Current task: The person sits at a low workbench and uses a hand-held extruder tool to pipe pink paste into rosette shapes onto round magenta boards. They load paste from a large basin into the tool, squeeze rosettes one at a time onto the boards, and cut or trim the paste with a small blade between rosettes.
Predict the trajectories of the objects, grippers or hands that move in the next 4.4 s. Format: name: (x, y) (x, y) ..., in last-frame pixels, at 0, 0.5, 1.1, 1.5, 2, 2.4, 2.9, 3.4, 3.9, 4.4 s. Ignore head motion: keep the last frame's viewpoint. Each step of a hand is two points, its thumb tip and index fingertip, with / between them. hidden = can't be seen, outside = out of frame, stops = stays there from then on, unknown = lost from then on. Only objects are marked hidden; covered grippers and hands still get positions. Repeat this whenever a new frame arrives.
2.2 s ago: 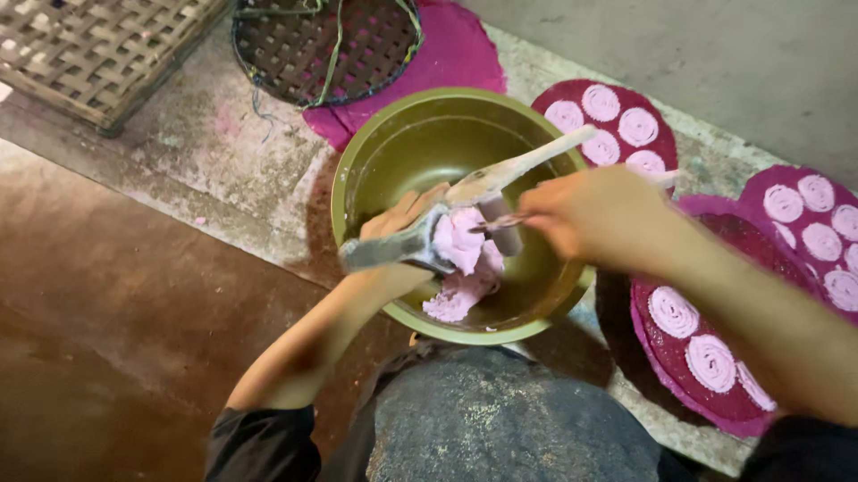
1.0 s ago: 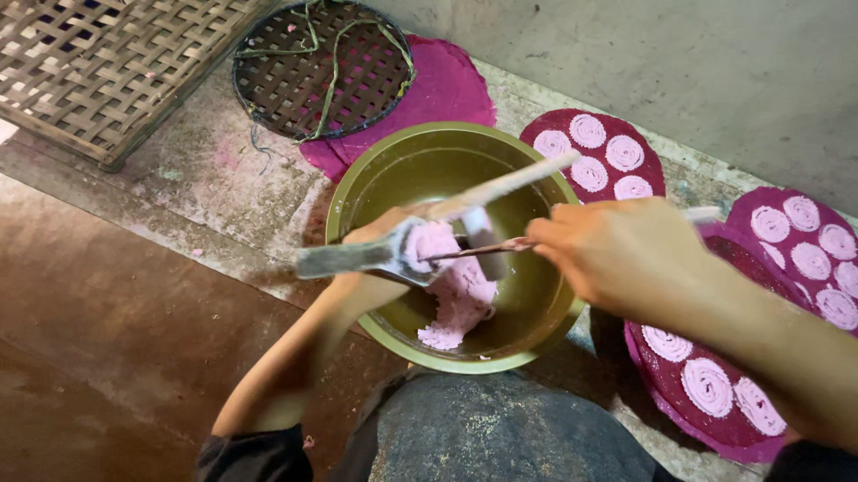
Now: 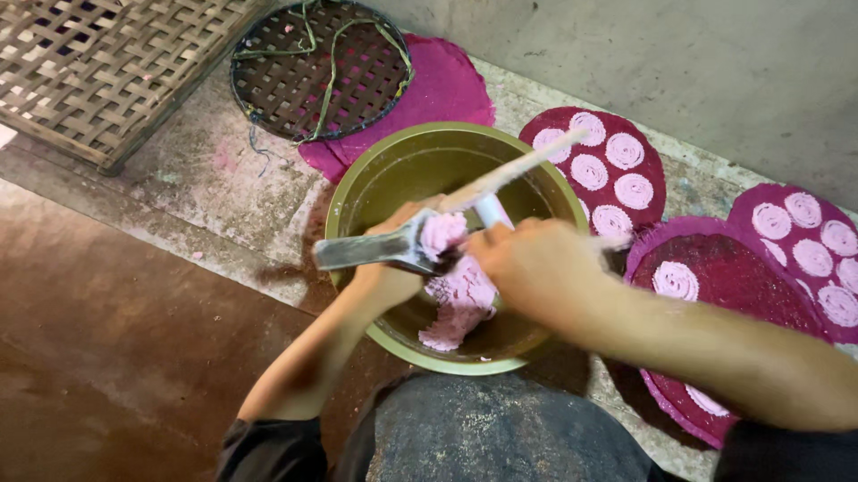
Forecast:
wooden-handled dough extruder press: (426, 237) (423, 237) (429, 238) (402, 214) (400, 183) (394, 180) (581, 345) (794, 413) outside outside
small knife: (466, 245) (480, 248) (563, 270) (433, 193) (456, 228) (483, 262) (515, 303) stops
left hand: (448, 243)/(433, 208) (447, 264)/(443, 225) (445, 241)/(450, 202) (423, 215)/(410, 188) (425, 207)/(390, 143) (404, 215)/(407, 204) (562, 361)/(562, 327) (699, 400)/(738, 344) outside outside
right hand: (499, 264)/(489, 248) (535, 268)/(527, 255) (482, 275)/(483, 266) (475, 242)/(464, 193) (471, 247)/(464, 218) (479, 264)/(470, 229) (697, 419)/(776, 394) outside outside outside

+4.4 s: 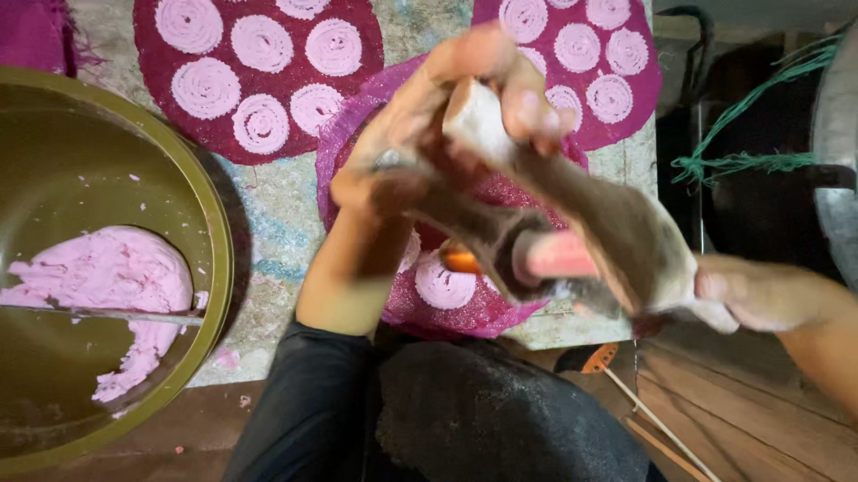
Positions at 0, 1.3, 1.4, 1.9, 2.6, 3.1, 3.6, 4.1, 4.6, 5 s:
wooden-handled dough extruder press: (550, 252) (680, 175) (679, 166) (542, 235) (520, 201) (516, 192) (517, 201) (528, 192) (581, 171) (618, 172)
short strand of piped pink dough: hidden hidden hidden hidden hidden (444, 218) (444, 218) (444, 218) (464, 209) (487, 206)
left hand: (401, 189)/(478, 108) (344, 209)/(342, 197) (247, 216)/(248, 202) (344, 177)/(416, 103) (411, 91)/(435, 68) (394, 46)/(431, 46) (380, 54)/(416, 63) (393, 30)/(455, 32) (455, 222)/(456, 175) (472, 220)/(496, 195)
right hand: (706, 277)/(645, 307) (664, 262)/(643, 236) (640, 251)/(640, 233) (627, 246)/(574, 229) (612, 226)/(573, 234) (609, 223)/(552, 221) (601, 234)/(556, 268) (617, 229)/(560, 244) (649, 225)/(587, 219) (692, 246)/(605, 212)

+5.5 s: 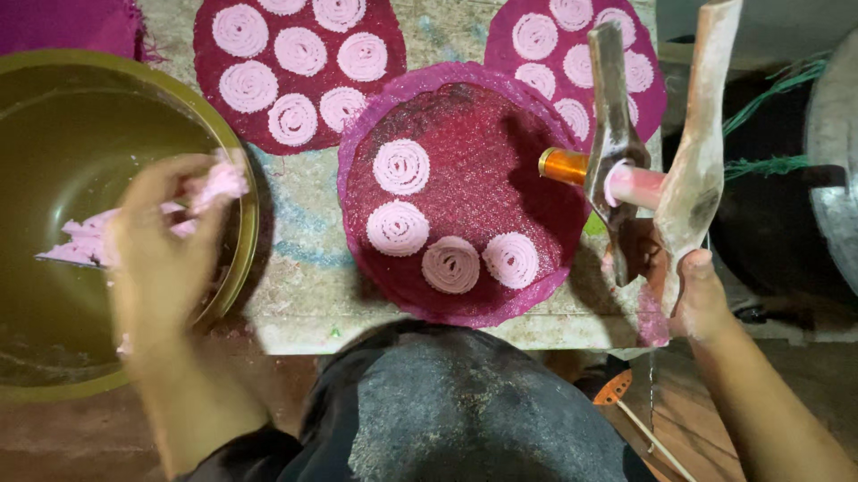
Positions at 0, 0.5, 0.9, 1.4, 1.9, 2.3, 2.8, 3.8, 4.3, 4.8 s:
wooden-handled dough extruder press: (641, 185) (510, 228) (506, 188) (520, 185) (525, 184) (514, 188) (497, 185) (570, 173) (591, 207) (582, 199)
left hand: (226, 202)/(204, 162) (392, 128)/(467, 66) (408, 68)/(425, 77) (395, 52)/(423, 67) (401, 52)/(435, 69) (386, 53)/(424, 71) (374, 51)/(412, 67) (481, 177)/(485, 157) (483, 159)/(501, 127) (506, 58)/(531, 96)
right hand: (708, 254)/(623, 219) (586, 245)/(530, 254) (560, 214)/(540, 252) (584, 207)/(562, 256) (586, 207)/(572, 263) (574, 212)/(561, 270) (552, 212)/(541, 265) (614, 206)/(570, 227) (643, 251)/(584, 262) (617, 238)/(603, 263)

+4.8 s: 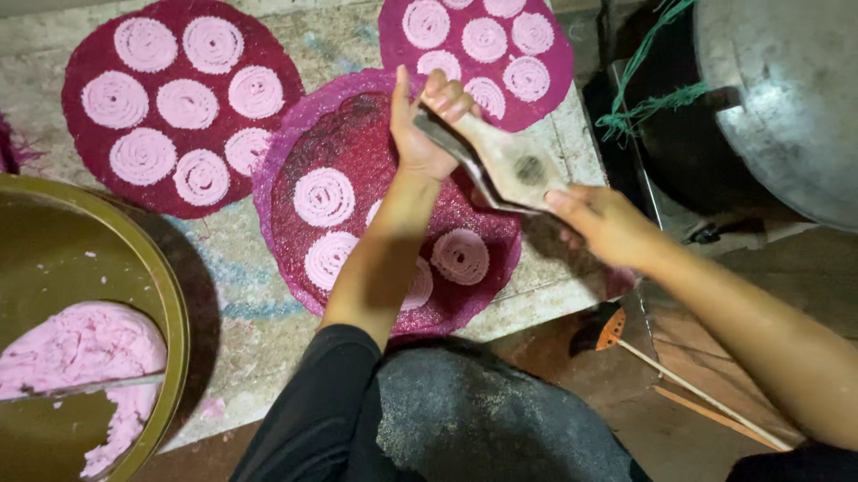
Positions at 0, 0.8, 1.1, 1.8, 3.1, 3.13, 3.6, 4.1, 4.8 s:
wooden-handled dough extruder press: (509, 171) (523, 157) (543, 154) (508, 151) (628, 203) (629, 207) (695, 258) (613, 191) outside
small pink dough rosette: hidden (479, 205) (479, 205) (479, 205) (492, 209) (493, 208) (266, 155) hidden hidden
left hand: (392, 52)/(426, 86) (385, 31)/(430, 68) (412, 43)/(448, 71) (382, 30)/(421, 60) (491, 230)/(496, 180) (489, 224)/(495, 180) (232, 160)/(225, 119) outside outside
right hand: (554, 198)/(551, 225) (571, 184)/(567, 217) (590, 176)/(594, 218) (554, 177)/(559, 215) (666, 249)/(607, 242) (667, 253)/(608, 241) (722, 314)/(660, 270) (643, 215)/(598, 192) outside/(171, 438)

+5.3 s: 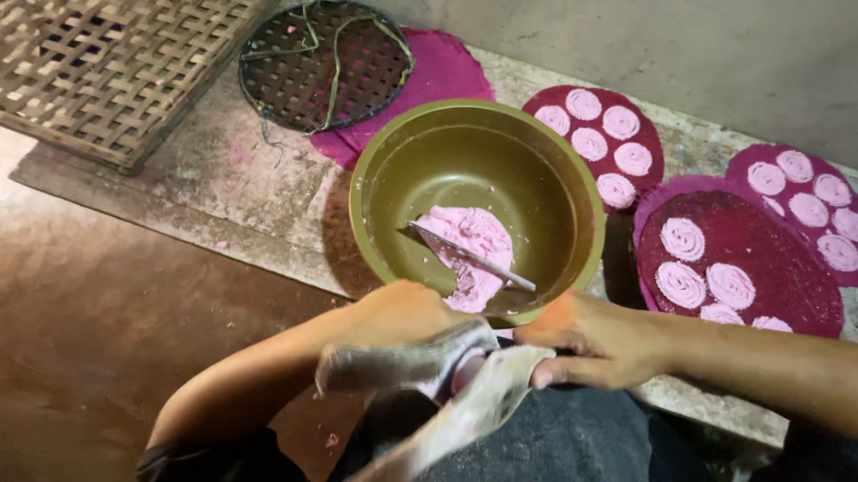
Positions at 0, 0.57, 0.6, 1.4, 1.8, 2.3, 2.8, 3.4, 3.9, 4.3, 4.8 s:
wooden-handled dough extruder press: (466, 372) (473, 251) (474, 244) (427, 207) (413, 198) (367, 190) (377, 183) (406, 221) (399, 224) (399, 239) (393, 246)
small knife: (473, 256) (476, 257) (476, 258) (479, 260) (461, 252) (471, 226) (514, 192) (334, 188) (329, 191) (321, 210) (318, 212)
large lump of pink dough: (469, 249) (469, 249) (469, 249) (469, 249) (469, 249) (469, 249) (469, 249) (469, 249) (473, 287) (497, 268) (477, 254)
left hand: (455, 356)/(468, 341) (435, 279)/(462, 255) (453, 277)/(474, 253) (447, 225)/(420, 176) (435, 216)/(416, 181) (402, 194)/(404, 195) (410, 209)/(411, 200) (422, 230)/(408, 218) (426, 231)/(411, 216) (429, 240)/(415, 225) (420, 257)/(406, 238)
right hand: (537, 384)/(525, 364) (565, 207)/(551, 183) (560, 204)/(546, 172) (510, 227)/(492, 216) (490, 265)/(493, 258) (499, 237)/(492, 230) (547, 218)/(541, 220) (452, 202)/(444, 201) (421, 262)/(429, 272) (451, 293)/(448, 283) (476, 210)/(477, 185)

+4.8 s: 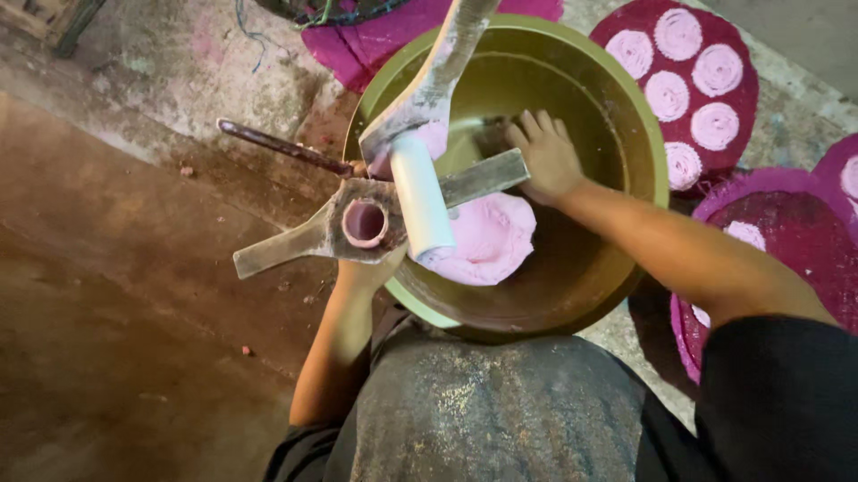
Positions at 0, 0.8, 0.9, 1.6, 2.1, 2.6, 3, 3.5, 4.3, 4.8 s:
wooden-handled dough extruder press: (382, 212) (375, 206) (383, 209) (414, 202) (405, 169) (445, 152) (416, 158) (416, 175) (461, 126) (414, 189)
small knife: (292, 149) (295, 153) (304, 152) (335, 149) (338, 118) (566, 175) (668, 142) (568, 140) (500, 124) (476, 210)
large lump of pink dough: (483, 238) (472, 257) (499, 258) (491, 243) (492, 255) stops
left hand: (413, 229)/(400, 205) (410, 218)/(401, 200) (416, 221)/(416, 201) (452, 215)/(430, 195) (434, 195)/(427, 168) (469, 198)/(467, 190) (430, 215)/(433, 197) (426, 240)/(442, 193) (484, 185)/(483, 154) (452, 187)/(440, 171)
right hand: (494, 167)/(502, 134) (434, 235)/(434, 211) (475, 191)/(475, 171) (430, 249)/(415, 228) (454, 192)/(436, 182) (570, 193)/(558, 182) (674, 214)/(649, 205) (628, 191)/(606, 142) (529, 181)/(522, 163) (515, 243)/(485, 202)

